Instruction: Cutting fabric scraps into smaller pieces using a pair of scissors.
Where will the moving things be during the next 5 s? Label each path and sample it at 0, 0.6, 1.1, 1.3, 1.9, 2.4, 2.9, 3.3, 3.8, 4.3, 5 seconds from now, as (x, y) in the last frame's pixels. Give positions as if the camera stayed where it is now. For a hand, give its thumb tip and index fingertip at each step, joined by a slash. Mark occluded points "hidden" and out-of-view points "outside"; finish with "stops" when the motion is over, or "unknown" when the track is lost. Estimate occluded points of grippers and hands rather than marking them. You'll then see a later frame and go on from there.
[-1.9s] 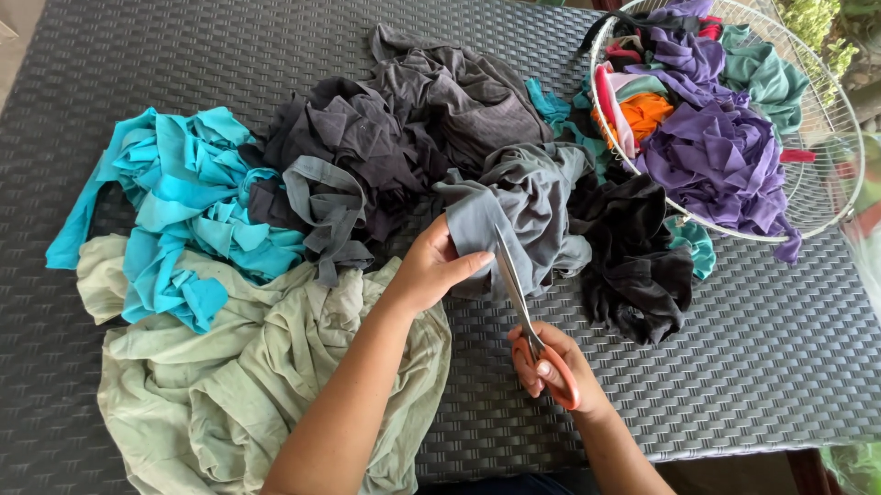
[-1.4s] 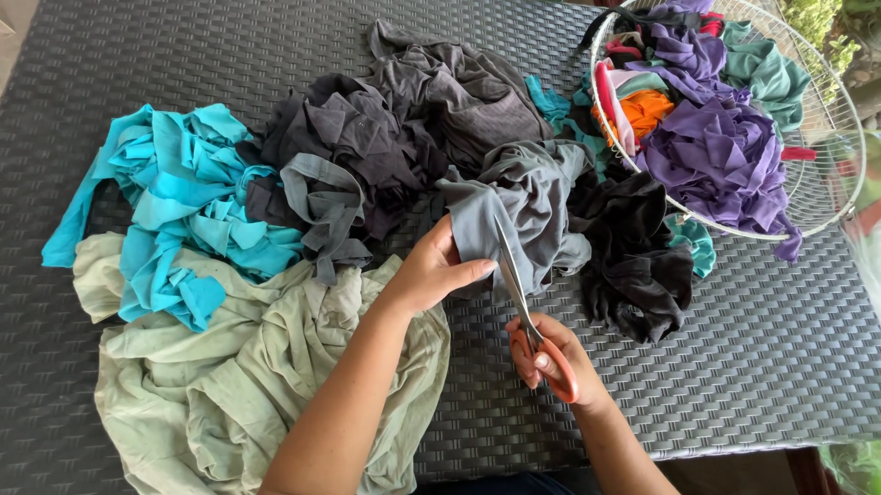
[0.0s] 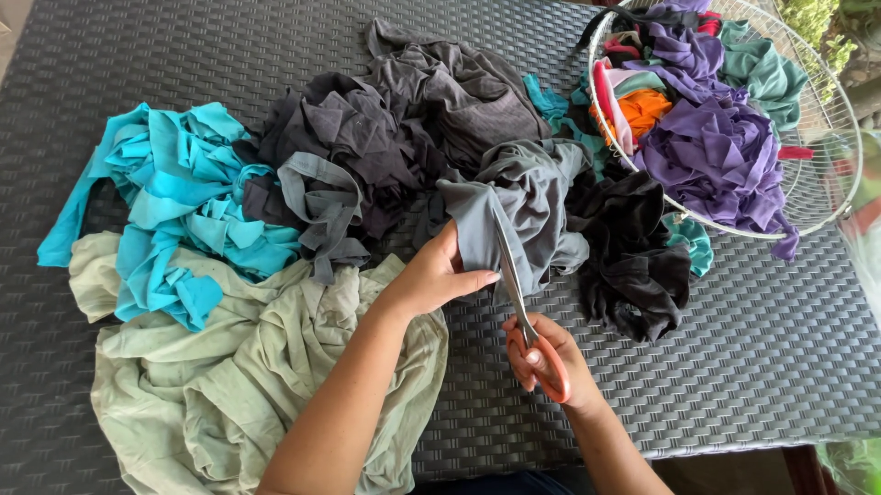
left hand: (493, 278)/(486, 206) (483, 248)/(484, 211) (491, 262)/(490, 211) (491, 264)/(489, 212) (492, 267)/(486, 205) (473, 234)/(483, 234) (478, 249)/(482, 232) (484, 258)/(484, 208) (486, 263)/(483, 206) stops
right hand: (529, 354)/(504, 329) (529, 364)/(506, 337) (533, 359)/(502, 329) (534, 358)/(503, 328) (526, 357)/(504, 328) (533, 374)/(511, 346) (536, 368)/(512, 342) (541, 365)/(510, 337) (534, 356)/(503, 326) (531, 356)/(504, 326) (540, 353)/(508, 327)

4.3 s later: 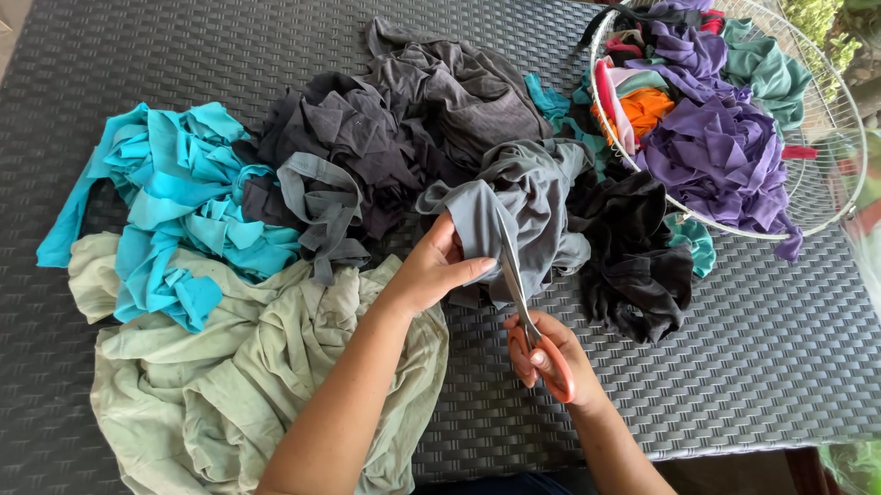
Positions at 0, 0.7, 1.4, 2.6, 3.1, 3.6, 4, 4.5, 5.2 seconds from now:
orange-handled scissors: (523, 309) (526, 306) (525, 308) (550, 268) (532, 160) (612, 120) (593, 241) (538, 312) (536, 303)
blue-grey fabric piece: (512, 216) (513, 216) (511, 219) (492, 230) (459, 196) (504, 196) (528, 205) (532, 211) (538, 205)
left hand: (489, 264)/(485, 202) (491, 269)/(489, 205) (491, 261)/(489, 209) (400, 191)/(423, 201) (349, 106)/(395, 101) (420, 151)/(456, 156) (487, 205)/(494, 222) (469, 200)/(477, 213) (495, 251)/(509, 218)
right hand: (534, 356)/(506, 326) (543, 353)/(511, 327) (537, 352)/(511, 328) (537, 319)/(540, 279) (538, 188)/(539, 165) (601, 158)/(621, 136) (571, 287)/(568, 242) (547, 365)/(527, 323) (548, 349)/(521, 310)

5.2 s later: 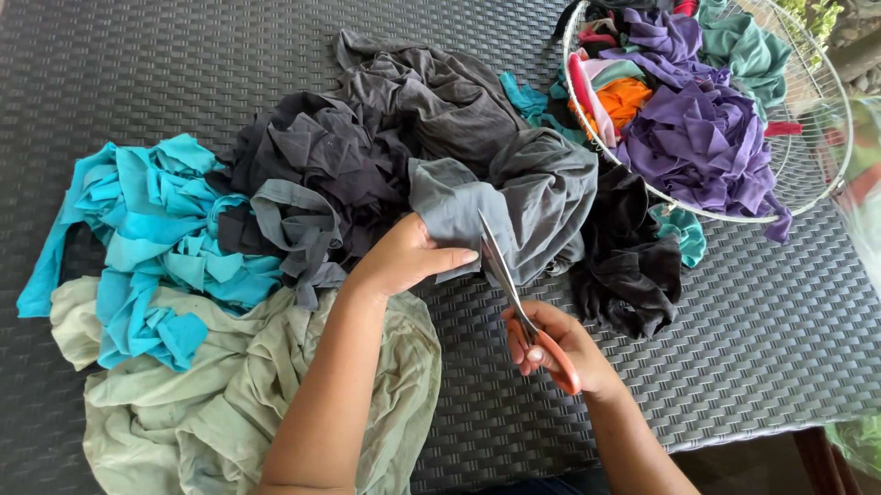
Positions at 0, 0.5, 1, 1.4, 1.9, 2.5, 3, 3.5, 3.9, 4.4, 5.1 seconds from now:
left hand: (470, 257)/(482, 221) (474, 265)/(484, 230) (472, 261)/(470, 247) (472, 242)/(476, 196) (474, 243)/(471, 182) (480, 249)/(475, 180) (481, 248)/(474, 178) (483, 263)/(481, 184) (488, 263)/(483, 185) (465, 229)/(468, 190) (444, 199)/(454, 214)
right hand: (531, 353)/(505, 314) (525, 348)/(499, 311) (525, 348)/(500, 315) (528, 349)/(502, 316) (525, 346)/(494, 311) (530, 345)/(496, 308) (525, 343)/(498, 312) (530, 340)/(500, 306) (526, 339)/(500, 307) (521, 352)/(498, 321) (506, 362)/(494, 330)

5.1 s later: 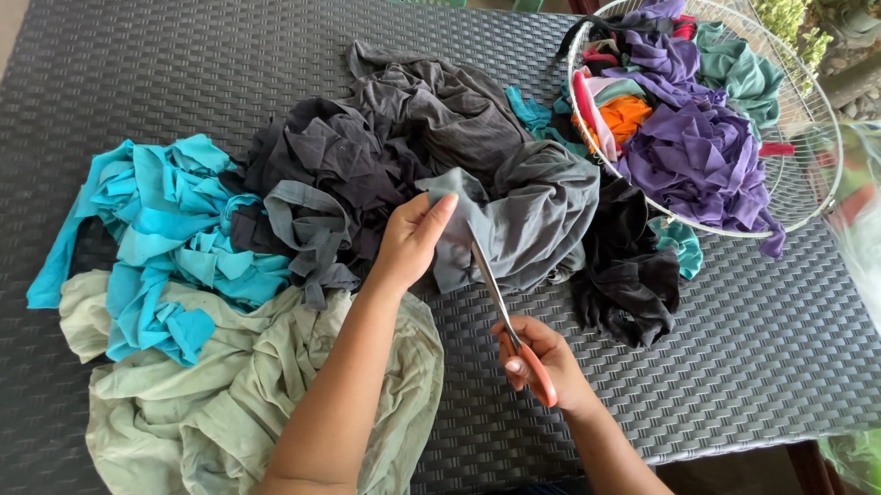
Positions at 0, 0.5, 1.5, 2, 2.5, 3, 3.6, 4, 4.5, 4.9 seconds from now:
orange-handled scissors: (505, 319) (512, 312) (516, 303) (520, 295) (519, 290) (516, 295) (506, 324) (513, 319) (518, 305) (518, 302)
left hand: (449, 202)/(457, 217) (479, 236)/(479, 191) (496, 239)/(484, 179) (500, 249)/(493, 190) (504, 253)/(497, 195) (491, 247)/(483, 188) (470, 235)/(479, 234) (486, 252)/(494, 210) (505, 250)/(501, 194) (506, 252)/(500, 190)
right hand: (506, 363)/(494, 332) (522, 360)/(497, 325) (521, 352)/(499, 318) (525, 344)/(503, 312) (525, 336)/(499, 306) (523, 340)/(500, 312) (510, 374)/(497, 342) (518, 365)/(497, 333) (522, 350)/(498, 317) (521, 348)/(498, 315)

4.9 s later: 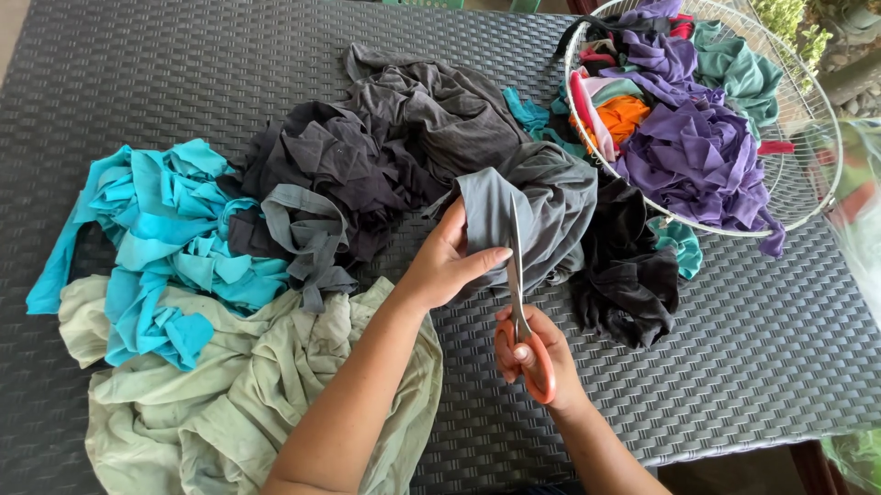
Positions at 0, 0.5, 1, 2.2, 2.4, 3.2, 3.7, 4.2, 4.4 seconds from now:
orange-handled scissors: (516, 302) (519, 297) (521, 293) (510, 321) (514, 317) (514, 312) (510, 319) (514, 314) (517, 310)
left hand: (503, 252)/(497, 191) (503, 258)/(498, 196) (503, 262)/(496, 191) (482, 252)/(489, 231) (488, 262)/(493, 210) (490, 265)/(492, 199) (478, 236)/(489, 213) (489, 251)/(477, 173) (496, 255)/(472, 169)
right hand: (519, 348)/(497, 315) (525, 344)/(499, 314) (527, 338)/(500, 309) (517, 367)/(497, 338) (521, 364)/(499, 334) (518, 360)/(500, 328) (511, 363)/(499, 337) (518, 360)/(498, 329) (520, 357)/(498, 323)

